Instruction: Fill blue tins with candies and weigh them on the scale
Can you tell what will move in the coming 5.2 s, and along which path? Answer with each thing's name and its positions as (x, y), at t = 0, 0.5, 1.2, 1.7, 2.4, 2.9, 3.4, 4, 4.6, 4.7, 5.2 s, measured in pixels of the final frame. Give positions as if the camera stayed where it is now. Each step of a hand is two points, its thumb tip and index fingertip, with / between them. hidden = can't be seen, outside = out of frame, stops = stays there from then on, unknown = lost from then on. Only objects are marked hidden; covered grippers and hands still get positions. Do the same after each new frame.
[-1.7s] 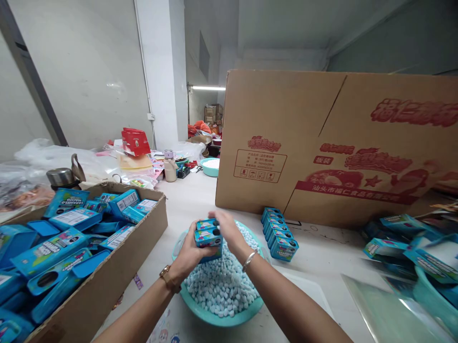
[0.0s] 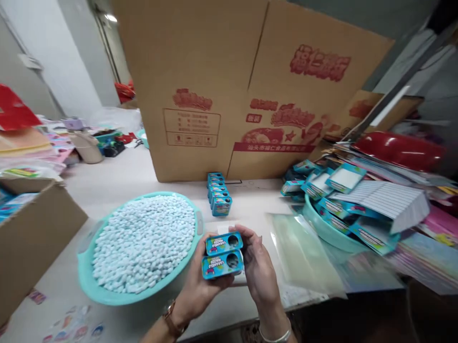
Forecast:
blue candy tin: (224, 244) (234, 238) (239, 235) (238, 235) (238, 235) (238, 235) (241, 232) stops
blue candy tin: (222, 265) (242, 237) (227, 243) (216, 256) (202, 271) stops
handful of pale blue candies: hidden hidden hidden hidden hidden (161, 215) (260, 213) (256, 213) (257, 217) (257, 219) (260, 215)
left hand: (234, 279)/(218, 237) (245, 252)/(233, 225) (231, 258)/(223, 234) unknown
right hand: (258, 237)/(239, 228) (262, 229)/(250, 223) (285, 238)/(277, 232) (133, 272)/(138, 239) (145, 224)/(142, 222) (164, 201)/(161, 204) (260, 198)/(260, 202) (262, 199)/(258, 204) (260, 203)/(256, 208) (261, 203)/(257, 208) (263, 202)/(261, 208)

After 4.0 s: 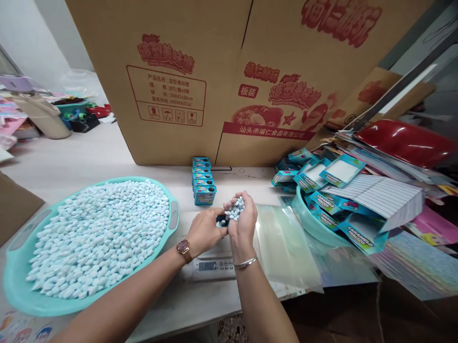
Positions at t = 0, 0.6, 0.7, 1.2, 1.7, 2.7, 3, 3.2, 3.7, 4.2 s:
handful of pale blue candies: (235, 209) (236, 214) (237, 215) (241, 212) (251, 215) (258, 225) (263, 231) (262, 233) (260, 241) (261, 255)
left hand: (228, 228)/(231, 218) (226, 228)/(232, 216) (225, 229)/(232, 215) (224, 231)/(226, 214) (222, 226)/(222, 219) (215, 221)/(228, 219) (208, 230)/(220, 229) (202, 230)/(216, 231) (205, 220)/(211, 228) (208, 219)/(213, 224)
right hand: (245, 192)/(240, 197) (242, 197)/(237, 203) (242, 198)/(238, 203) (245, 197)/(242, 203) (255, 200)/(256, 206) (263, 211)/(263, 216) (266, 217)/(267, 222) (265, 220)/(267, 225) (263, 227)/(265, 232) (265, 240)/(266, 245)

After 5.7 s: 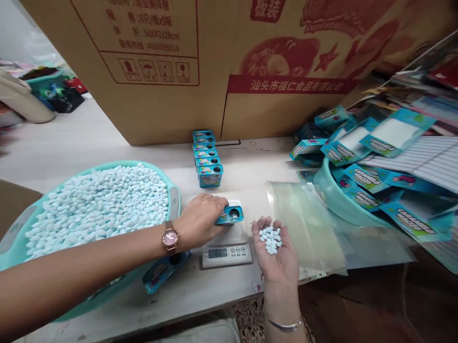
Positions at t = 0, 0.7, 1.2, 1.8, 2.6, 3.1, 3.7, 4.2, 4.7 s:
blue candy tin: (229, 215) (260, 221) (265, 226) (257, 215) (227, 216) (227, 216) (230, 217) (226, 218) (222, 221)
handful of pale blue candies: (270, 238) (264, 226) (263, 226) (262, 229) (289, 238) (281, 230) (269, 209) (260, 221) (303, 256)
left hand: (226, 226)/(227, 210) (255, 222)/(256, 221) (252, 225)/(256, 223) (242, 218)/(246, 217) (186, 229)/(185, 181) (179, 232)/(185, 195) (236, 217)/(235, 211) (221, 217)/(220, 206) (213, 215)/(212, 192)
right hand: (282, 229)/(281, 225) (273, 208)/(269, 209) (272, 209)/(265, 210) (269, 214)/(270, 213) (299, 218)/(292, 218) (293, 211)/(283, 212) (284, 186)/(269, 186) (244, 211)/(239, 204) (310, 233)/(305, 228)

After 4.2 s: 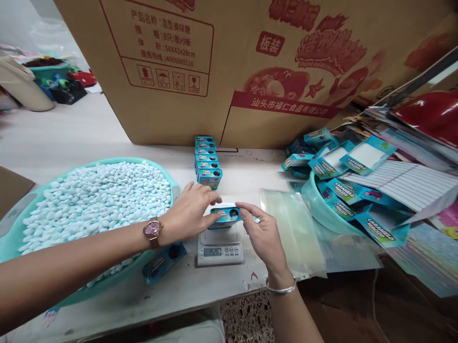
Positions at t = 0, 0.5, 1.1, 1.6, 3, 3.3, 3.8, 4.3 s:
handful of pale blue candies: (256, 220) (291, 254) (274, 243) hidden (274, 237) (274, 238) (271, 240) (268, 238)
left hand: (221, 214)/(220, 205) (217, 211)/(216, 191) (233, 228)/(236, 202) (230, 228)/(229, 205) (225, 225)/(226, 200) (228, 227)/(227, 200) (226, 228)/(229, 200) (226, 231)/(227, 211)
right hand: (243, 209)/(237, 205) (297, 234)/(293, 229) (273, 219)/(266, 215) (240, 213)/(233, 206) (276, 221)/(272, 220) (275, 223)/(272, 221) (271, 226)/(271, 224) (268, 224)/(268, 222)

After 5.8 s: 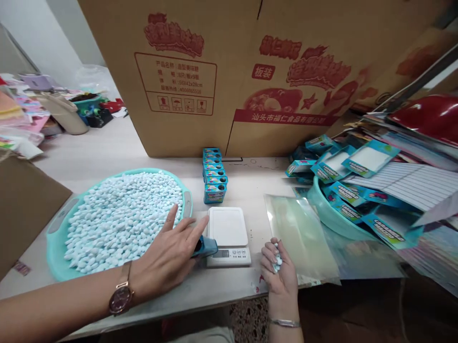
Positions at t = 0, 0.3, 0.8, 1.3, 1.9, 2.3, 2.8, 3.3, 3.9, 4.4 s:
blue candy tin: (203, 247) (235, 216) (232, 212) (232, 212) (237, 212) stops
handful of pale blue candies: (277, 259) (276, 251) (273, 245) (278, 225) (250, 201) (252, 202) (247, 205) hidden hidden hidden
left hand: (192, 247)/(210, 217) (229, 218)/(245, 193) (210, 222)/(208, 175) (224, 227)/(229, 194) (242, 218)/(247, 205) (242, 218)/(246, 206) (242, 217)/(245, 206) (238, 219)/(238, 200) (212, 211)/(219, 196) (227, 215)/(236, 211)
right hand: (276, 242)/(277, 243) (276, 235)/(277, 236) (276, 230)/(281, 232) (282, 211)/(282, 211) (260, 184)/(254, 188) (257, 188)/(251, 191) (256, 189)/(250, 192) (283, 193)/(279, 197) (275, 214)/(273, 213) (244, 211)/(239, 201)

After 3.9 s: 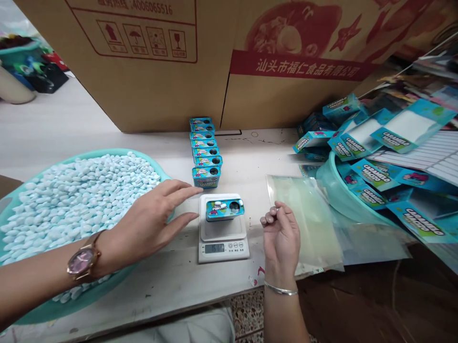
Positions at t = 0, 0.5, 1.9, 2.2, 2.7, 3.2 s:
blue candy tin: (224, 209) (229, 209) (225, 209) (225, 209) (259, 225) (252, 215)
left hand: (194, 214)/(204, 191) (216, 217)/(229, 208) unknown
right hand: (280, 208)/(277, 205) (240, 210)/(233, 197) (294, 260)/(283, 258) (279, 226)/(271, 214) (277, 206)/(267, 199) (261, 205)/(257, 201)

